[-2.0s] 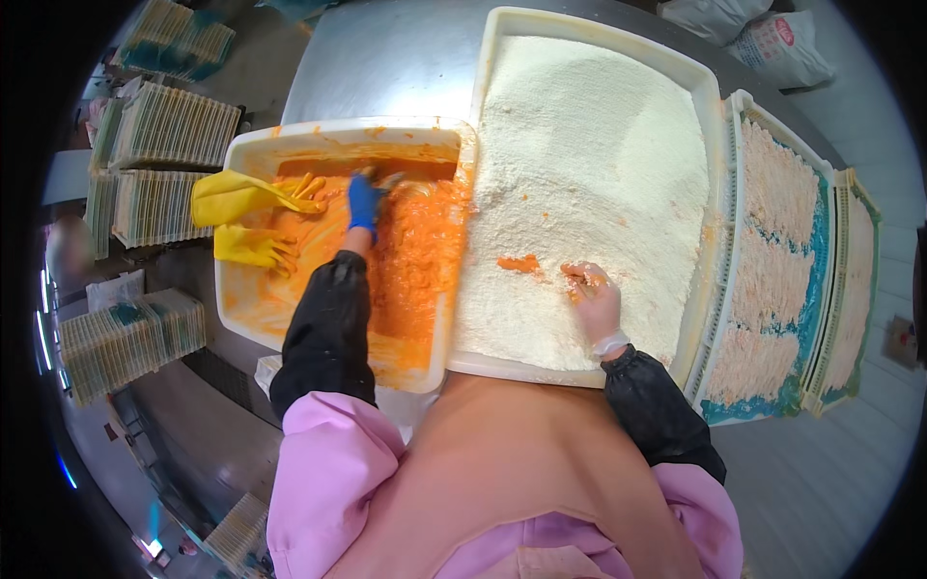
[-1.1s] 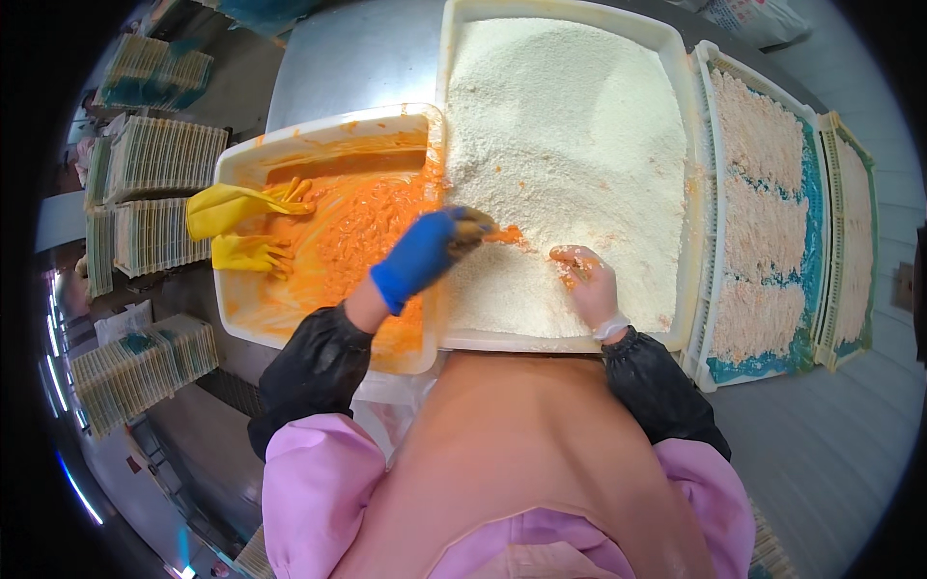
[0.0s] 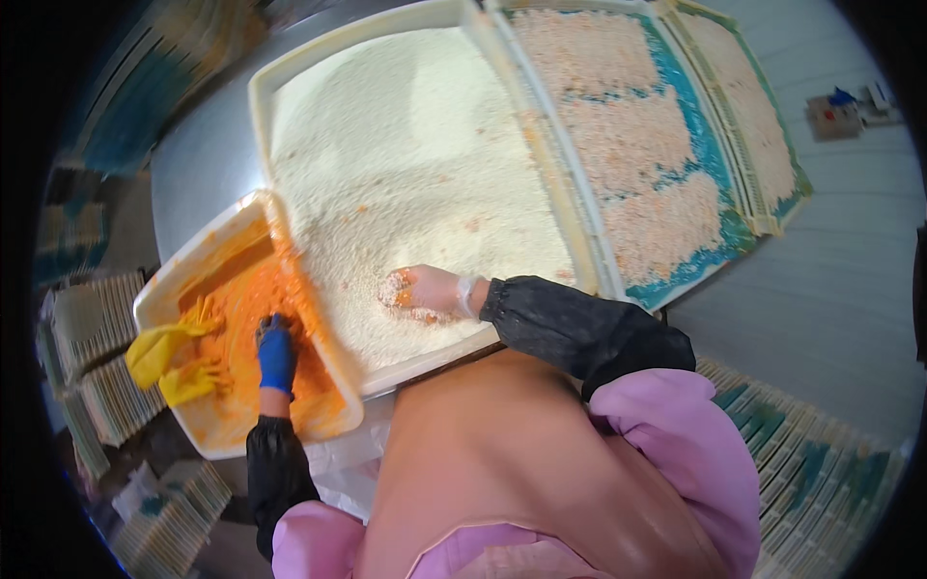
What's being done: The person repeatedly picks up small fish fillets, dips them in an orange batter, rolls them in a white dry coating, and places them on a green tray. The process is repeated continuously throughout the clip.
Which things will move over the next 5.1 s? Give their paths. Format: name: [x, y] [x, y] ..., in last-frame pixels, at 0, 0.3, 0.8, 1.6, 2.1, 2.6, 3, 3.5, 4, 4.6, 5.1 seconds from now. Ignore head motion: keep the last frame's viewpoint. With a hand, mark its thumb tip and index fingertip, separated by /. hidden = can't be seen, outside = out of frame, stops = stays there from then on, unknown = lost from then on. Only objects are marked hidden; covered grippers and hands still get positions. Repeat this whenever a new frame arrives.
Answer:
small battered fish fillet: [394, 292] [562, 236] [718, 210] [713, 207] hidden hidden hidden hidden hidden hidden hidden
small battered fish fillet: [394, 292] [564, 236] [727, 205] [724, 220] [670, 97] hidden hidden hidden hidden hidden hidden
small battered fish fillet: hidden hidden hidden hidden hidden hidden [370, 249] [433, 261] [647, 63] [656, 71] [680, 107]
left hand: [289, 335]/[288, 326] [287, 344]/[286, 334] [276, 354]/[272, 343] [253, 376]/[249, 361] [271, 372]/[271, 378] [249, 368]/[255, 368] [359, 282]/[360, 271] [275, 318]/[268, 301] [285, 354]/[278, 343] [275, 362]/[278, 362] [263, 357]/[267, 358]
right hand: [391, 307]/[387, 301] [556, 247]/[545, 231] [726, 204]/[725, 203] [722, 224]/[720, 217] [672, 101]/[669, 94] [691, 157]/[693, 149] [543, 232]/[530, 205] [445, 277]/[441, 253] [662, 50]/[644, 50] [667, 78]/[665, 62] [683, 106]/[680, 93]

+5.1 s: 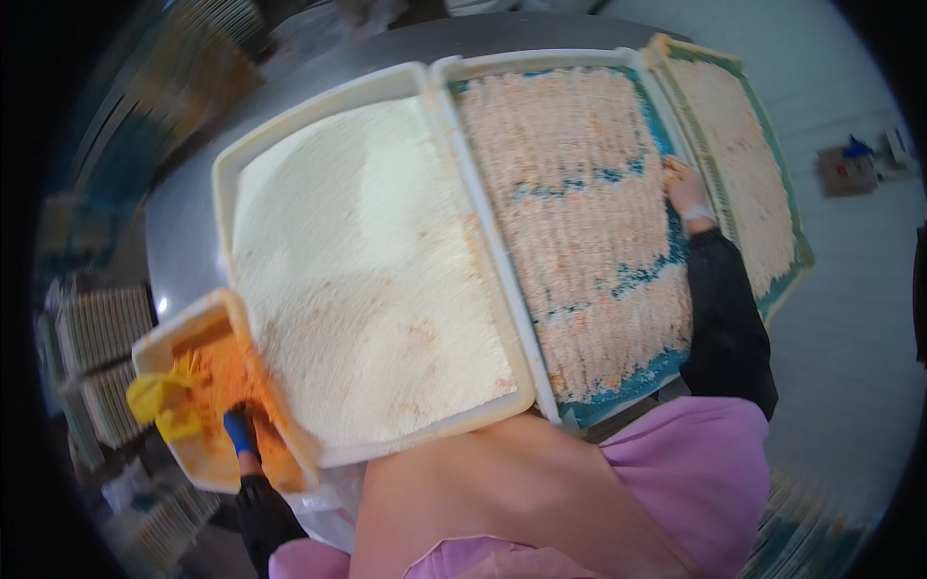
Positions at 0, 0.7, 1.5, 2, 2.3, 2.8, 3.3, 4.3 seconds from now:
small battered fish fillet: hidden [264, 373] [259, 348] [367, 363] [493, 303] [672, 186] [670, 198] hidden
left hand: [245, 403]/[248, 403] [261, 377]/[253, 369] [261, 381]/[257, 354] [239, 356]/[234, 348] [249, 384]/[249, 377] [250, 381]/[250, 376] [238, 401]/[232, 386] [336, 354]/[338, 345]
right hand: [671, 174]/[669, 157] [543, 275]/[532, 261] [466, 360]/[449, 347] [388, 369]/[392, 341] [483, 305]/[473, 300] [675, 188]/[670, 184] [678, 214]/[685, 197] [394, 356]/[395, 345]

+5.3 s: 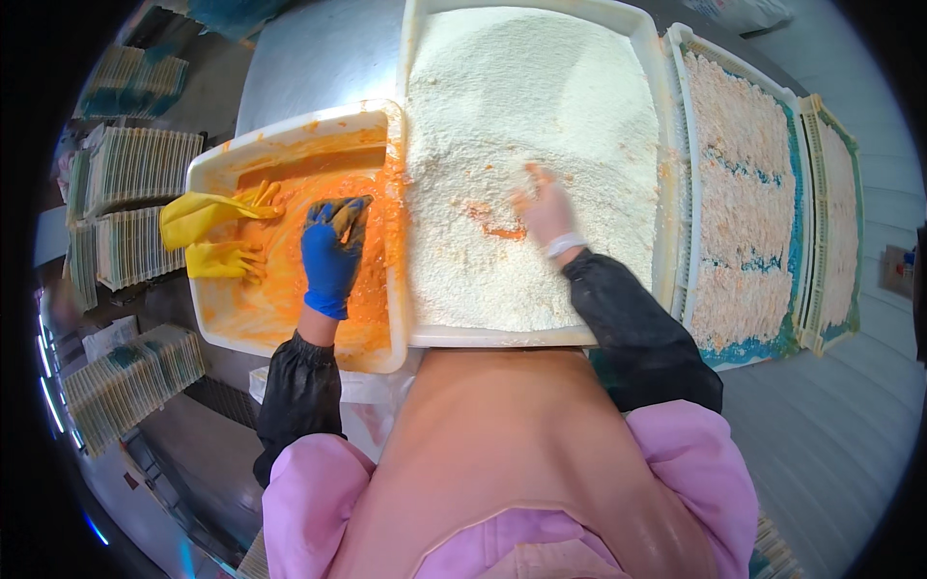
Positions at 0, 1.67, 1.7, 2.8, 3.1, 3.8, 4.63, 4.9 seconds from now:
small battered fish fillet: [501, 232] [782, 220] [782, 222] hidden hidden hidden hidden hidden
left hand: [362, 215]/[368, 198] [288, 275]/[290, 272] [288, 279]/[289, 275] [307, 290]/[306, 283] [309, 292]/[308, 288] [309, 293]/[307, 289] [307, 296]/[303, 290] [305, 309]/[301, 302]
right hand: [517, 193]/[527, 169] [790, 235]/[787, 222] [790, 237]/[788, 224] [745, 163]/[750, 164] [737, 156]/[741, 161] [721, 153]/[731, 155] [572, 280]/[572, 276] [695, 163]/[682, 158]

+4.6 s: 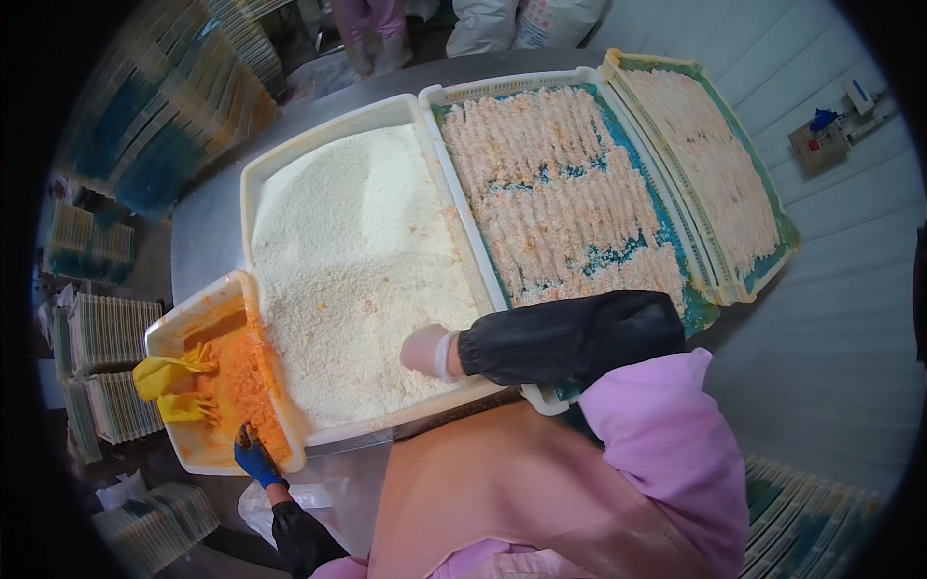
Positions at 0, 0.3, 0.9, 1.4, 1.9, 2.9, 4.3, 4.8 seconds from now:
left hand: [249, 427]/[247, 423] [251, 438]/[249, 434] [252, 442]/[251, 438] [252, 442]/[251, 438] [252, 442]/[251, 438] [249, 426]/[245, 420] [250, 407]/[249, 402] [248, 408]/[248, 403]
right hand: [430, 360]/[430, 357] [471, 208]/[464, 210] [555, 98]/[559, 98] [534, 97]/[541, 93] [532, 106]/[541, 105] [712, 242]/[701, 239] [627, 317]/[636, 319] [564, 264]/[582, 270]

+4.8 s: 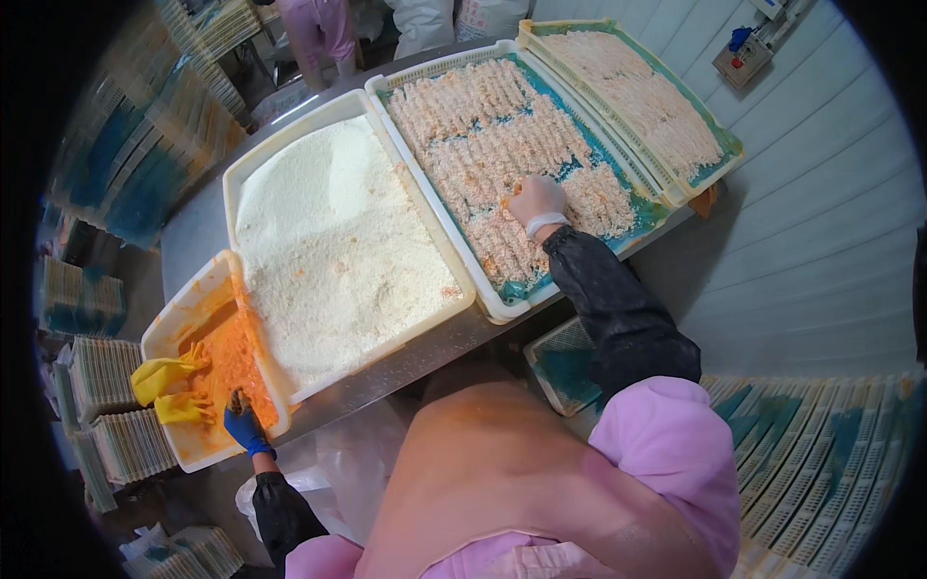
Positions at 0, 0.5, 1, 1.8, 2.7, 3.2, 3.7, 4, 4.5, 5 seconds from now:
white perforated plastic tray: [565, 362] [565, 362] [565, 362] [565, 362] [631, 345] [706, 327] [546, 180] [515, 159] [493, 162] [506, 158]
green plastic liner sheet: [572, 376] [572, 376] [572, 376] [572, 376] [632, 376] [710, 390] [644, 153] [527, 133] stops
left hand: [240, 394]/[240, 392] [240, 393]/[240, 390] [240, 394]/[240, 391] [211, 406]/[204, 400] [221, 397]/[218, 395] [263, 386]/[259, 382] [267, 390]/[262, 383] [267, 400]/[263, 395] [251, 399]/[249, 391] [361, 117]/[388, 77]
right hand: [508, 197]/[526, 200] [508, 192]/[524, 198] [532, 178]/[545, 186] [555, 394]/[538, 397] [599, 416]/[587, 418] [635, 451]/[629, 435] [661, 304]/[648, 301] [618, 249]/[604, 248] [638, 191]/[642, 202] [527, 89]/[510, 46]

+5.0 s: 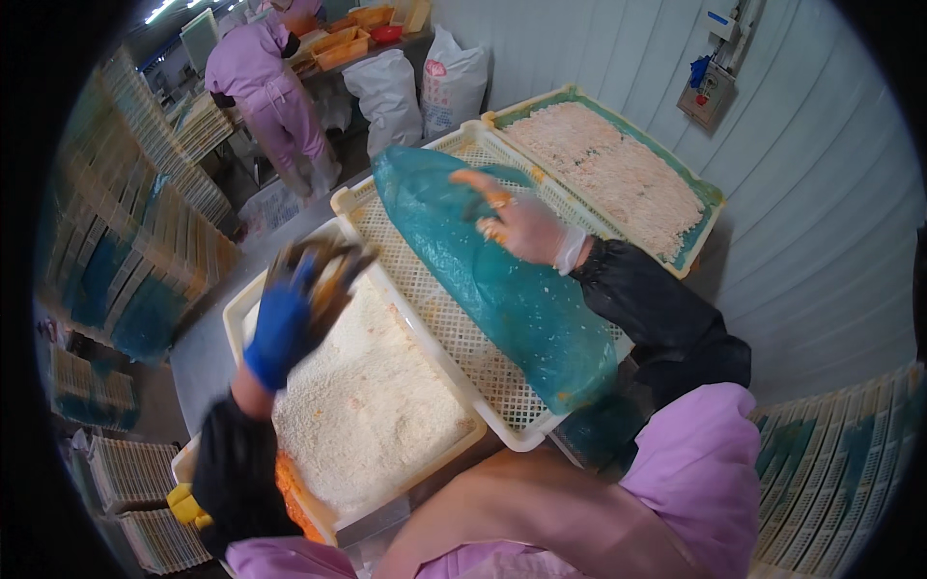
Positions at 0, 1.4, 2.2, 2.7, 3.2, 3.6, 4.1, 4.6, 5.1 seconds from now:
green plastic liner sheet: [500, 282] [576, 94] [492, 263] [488, 271] [470, 270] [425, 277] [348, 291] stops
left hand: [338, 300]/[353, 259] outside [361, 211]/[365, 201] [398, 231]/[402, 211] [408, 221]/[387, 208] [396, 185]/[380, 186] [194, 381]/[194, 377] [314, 504]/[304, 507] [274, 452]/[263, 454]
right hand: [495, 226]/[469, 183] [778, 255]/[783, 247] [506, 411]/[503, 404] [417, 196]/[418, 181] [415, 184]/[415, 172] [463, 182]/[459, 170] [269, 316]/[262, 304] [321, 389]/[318, 375] [353, 411]/[343, 401]

